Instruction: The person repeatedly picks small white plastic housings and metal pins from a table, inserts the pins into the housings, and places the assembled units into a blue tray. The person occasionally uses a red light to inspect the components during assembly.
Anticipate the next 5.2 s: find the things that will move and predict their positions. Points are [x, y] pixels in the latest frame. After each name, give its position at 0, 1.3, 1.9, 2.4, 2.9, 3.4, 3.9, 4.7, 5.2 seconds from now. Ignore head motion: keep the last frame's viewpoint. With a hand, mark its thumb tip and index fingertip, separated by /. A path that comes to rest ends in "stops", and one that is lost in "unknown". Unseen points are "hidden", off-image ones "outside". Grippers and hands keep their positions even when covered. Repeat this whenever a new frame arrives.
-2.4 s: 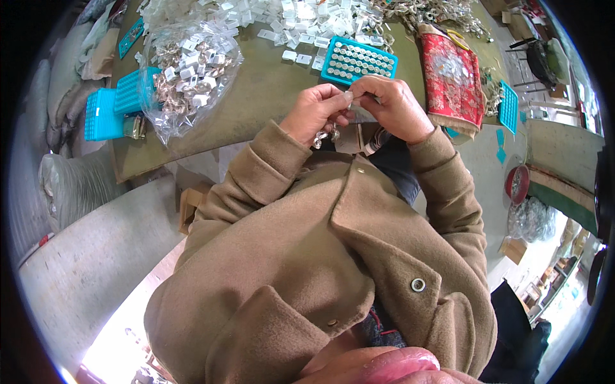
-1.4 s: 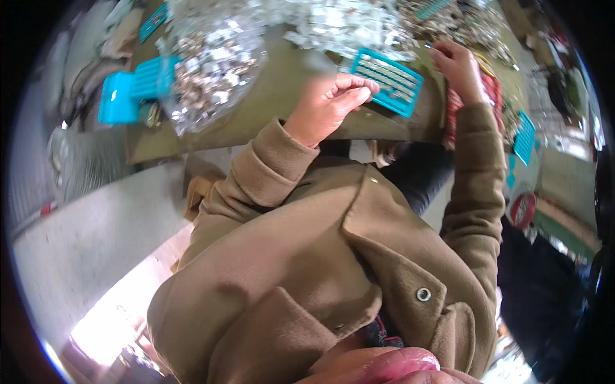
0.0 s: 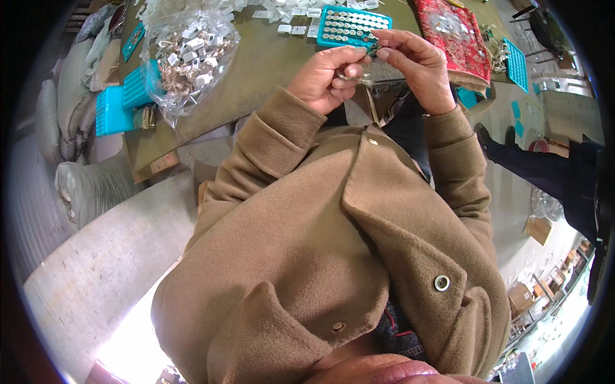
LED wire string with small circuit board: [363, 65] [344, 82] [369, 73] [371, 79] [362, 85] [360, 83] [355, 80] [351, 66] [372, 86]
small white hinged plastic housing: [291, 30] hidden [340, 36] [352, 38] [357, 37] [365, 39] [345, 49] [334, 47] [358, 61]
left hand: [358, 49]/[365, 56] [287, 32]/[288, 22] [333, 47]/[338, 37] [344, 49]/[348, 37] [349, 52]/[351, 34] [353, 54]/[355, 38] [341, 49]/[349, 51] [324, 49]/[335, 50] [356, 70]/[360, 68]
right hand: [383, 49]/[376, 32] [349, 67]/[352, 65] [363, 47]/[363, 47] [369, 52]/[367, 53] [368, 56]/[365, 56] [364, 54]/[366, 54] [363, 63]/[360, 47] [376, 58]/[377, 54] [385, 43]/[386, 37]

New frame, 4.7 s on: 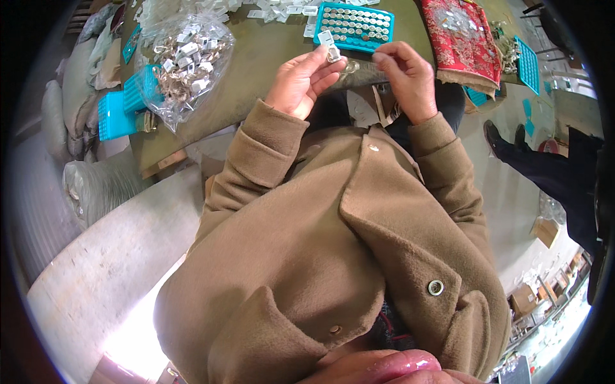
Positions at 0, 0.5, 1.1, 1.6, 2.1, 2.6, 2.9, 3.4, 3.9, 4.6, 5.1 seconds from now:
LED wire string with small circuit board: [350, 67] [372, 88] [367, 75] [364, 83] [362, 75] [361, 72] [364, 73] [361, 80] [368, 79] [364, 87] [360, 78]
small white hinged plastic housing: [330, 48] [357, 63] [351, 48] [357, 49] [350, 50] [345, 48] [345, 47] [352, 47] [354, 45] [359, 60] [357, 58]
left hand: [320, 50]/[333, 50] [355, 71]/[360, 68] [348, 57]/[355, 54] [353, 63]/[358, 55] [343, 56]/[351, 56] [339, 52]/[348, 54] [342, 56]/[350, 54] [349, 61]/[354, 52] [346, 61]/[353, 50] [341, 59]/[350, 60] [340, 51]/[353, 64]
right hand: [376, 58]/[378, 54] [387, 40]/[388, 34] [382, 41]/[383, 35] [362, 60]/[366, 51] [372, 50]/[369, 43] [368, 39]/[369, 34] [367, 43]/[367, 33] [362, 59]/[356, 53] [362, 46]/[359, 40] [363, 52]/[347, 48] [364, 65]/[352, 47]

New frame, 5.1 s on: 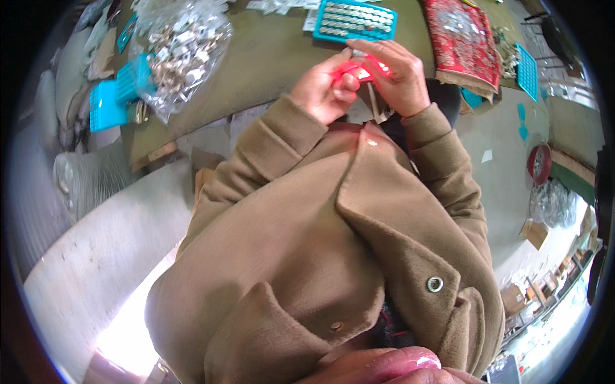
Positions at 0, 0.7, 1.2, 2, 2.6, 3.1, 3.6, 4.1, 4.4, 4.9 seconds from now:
LED wire string with small circuit board: [359, 74] [378, 92] [385, 99] [376, 91] [359, 88] [350, 80] [339, 63] hidden hidden hidden
small white hinged plastic housing: [357, 54] [400, 65] [399, 69] [382, 51] [368, 54] [360, 51] [341, 28] hidden hidden hidden
LED wire string with small circuit board: hidden hidden hidden hidden hidden hidden hidden outside [365, 3] [337, 53]
small clear plastic tab: hidden hidden [457, 42] [388, 52] [375, 53] [367, 49] hidden hidden hidden hidden
left hand: [341, 46]/[353, 59] [398, 64]/[407, 70] [394, 65]/[407, 74] [366, 45]/[384, 49] [362, 46]/[372, 53] [351, 41]/[361, 50] [337, 20]/[349, 30] [332, 16]/[341, 21] [337, 5]/outside [341, 23]/[345, 25]
right hand: [364, 61]/[353, 42] [457, 43]/[459, 42] [463, 45]/[464, 43] [394, 49]/[390, 42] [379, 54]/[379, 50] [373, 52]/[370, 49] [371, 1]/[368, 1] outside outside [358, 12]/[349, 1]

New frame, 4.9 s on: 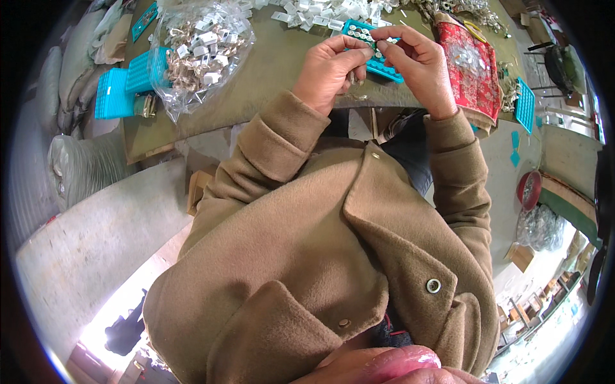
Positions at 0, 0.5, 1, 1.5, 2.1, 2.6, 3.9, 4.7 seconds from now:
LED wire string with small circuit board: [357, 79] [358, 74] [359, 86] [352, 86] [381, 94] [380, 107] [363, 87] [363, 87]
small white hinged plastic housing: hidden hidden hidden [326, 35] [361, 76] [362, 63] [365, 49] [365, 48]
small white hinged plastic housing: hidden hidden hidden hidden [331, 90] [347, 92] hidden hidden
left hand: [366, 50]/[368, 53] [368, 67]/[367, 65] [346, 69]/[349, 67] [327, 34]/[325, 32] [352, 69]/[358, 70] [357, 68]/[363, 64] [354, 62]/[359, 48] [353, 61]/[358, 48]
right hand: [383, 43]/[376, 31] [376, 64]/[378, 61] [381, 66]/[382, 66] [367, 75]/[369, 74] [380, 62]/[378, 64] [384, 69]/[379, 70] [367, 70]/[367, 65] [369, 69]/[368, 67]

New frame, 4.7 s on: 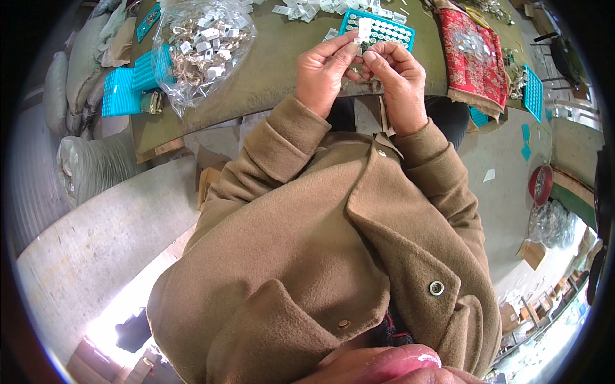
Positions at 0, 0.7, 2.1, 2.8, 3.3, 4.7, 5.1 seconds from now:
LED wire string with small circuit board: [365, 73] [373, 73] [387, 93] [400, 85] [384, 90] [379, 88] [380, 88]
small white hinged plastic housing: [364, 35] [350, 44] [364, 64] [378, 49] [384, 53] [374, 51] [379, 54]
small white hinged plastic housing: hidden hidden [351, 91] [358, 79] hidden hidden [357, 101]
left hand: [353, 47]/[358, 35] [345, 46]/[356, 45] [362, 72]/[367, 68] [374, 58]/[381, 58] [378, 65]/[382, 60] [371, 62]/[376, 59] [376, 67]/[378, 59]
right hand: [370, 54]/[369, 52] [379, 57]/[378, 46] [407, 48]/[409, 44] [402, 49]/[404, 45] [388, 63]/[393, 59] [384, 59]/[383, 50] [387, 67]/[382, 58]

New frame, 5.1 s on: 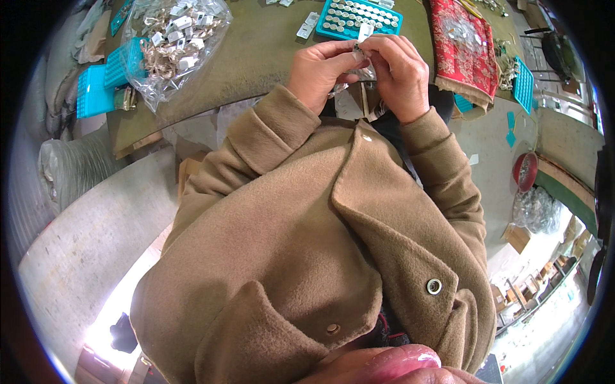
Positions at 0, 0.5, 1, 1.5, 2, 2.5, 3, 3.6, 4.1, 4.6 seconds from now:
LED wire string with small circuit board: [363, 75] [365, 78] [368, 95] [361, 110] [363, 111] [373, 93] [371, 93] [374, 96] [378, 97] [365, 100]
small white hinged plastic housing: [363, 39] [364, 38] [370, 53] [367, 51] [387, 72] [403, 62] [400, 64] [403, 69] [412, 61] [397, 65]
small white hinged plastic housing: [338, 88] [339, 82] [339, 76] [341, 82] [362, 88] [374, 79] hidden hidden hidden hidden
small clear plastic tab: hidden hidden hidden hidden hidden hidden hidden [463, 54] [435, 58] [403, 60]
left hand: [359, 53]/[362, 44] [356, 48]/[366, 47] [352, 49]/[361, 51] [350, 44]/[364, 54] [381, 66]/[388, 73] [401, 57]/[409, 68] [400, 59]/[406, 69] [397, 57]/[407, 71] [401, 51]/[410, 63] [392, 55]/[396, 64]
right hand: [371, 53]/[367, 44] [371, 35]/[365, 39] [379, 43]/[362, 38] [364, 67]/[360, 39] [394, 84]/[395, 61] [460, 46]/[461, 42] [448, 48]/[451, 45] [470, 59]/[466, 57] [447, 66]/[442, 60] [413, 66]/[413, 62]

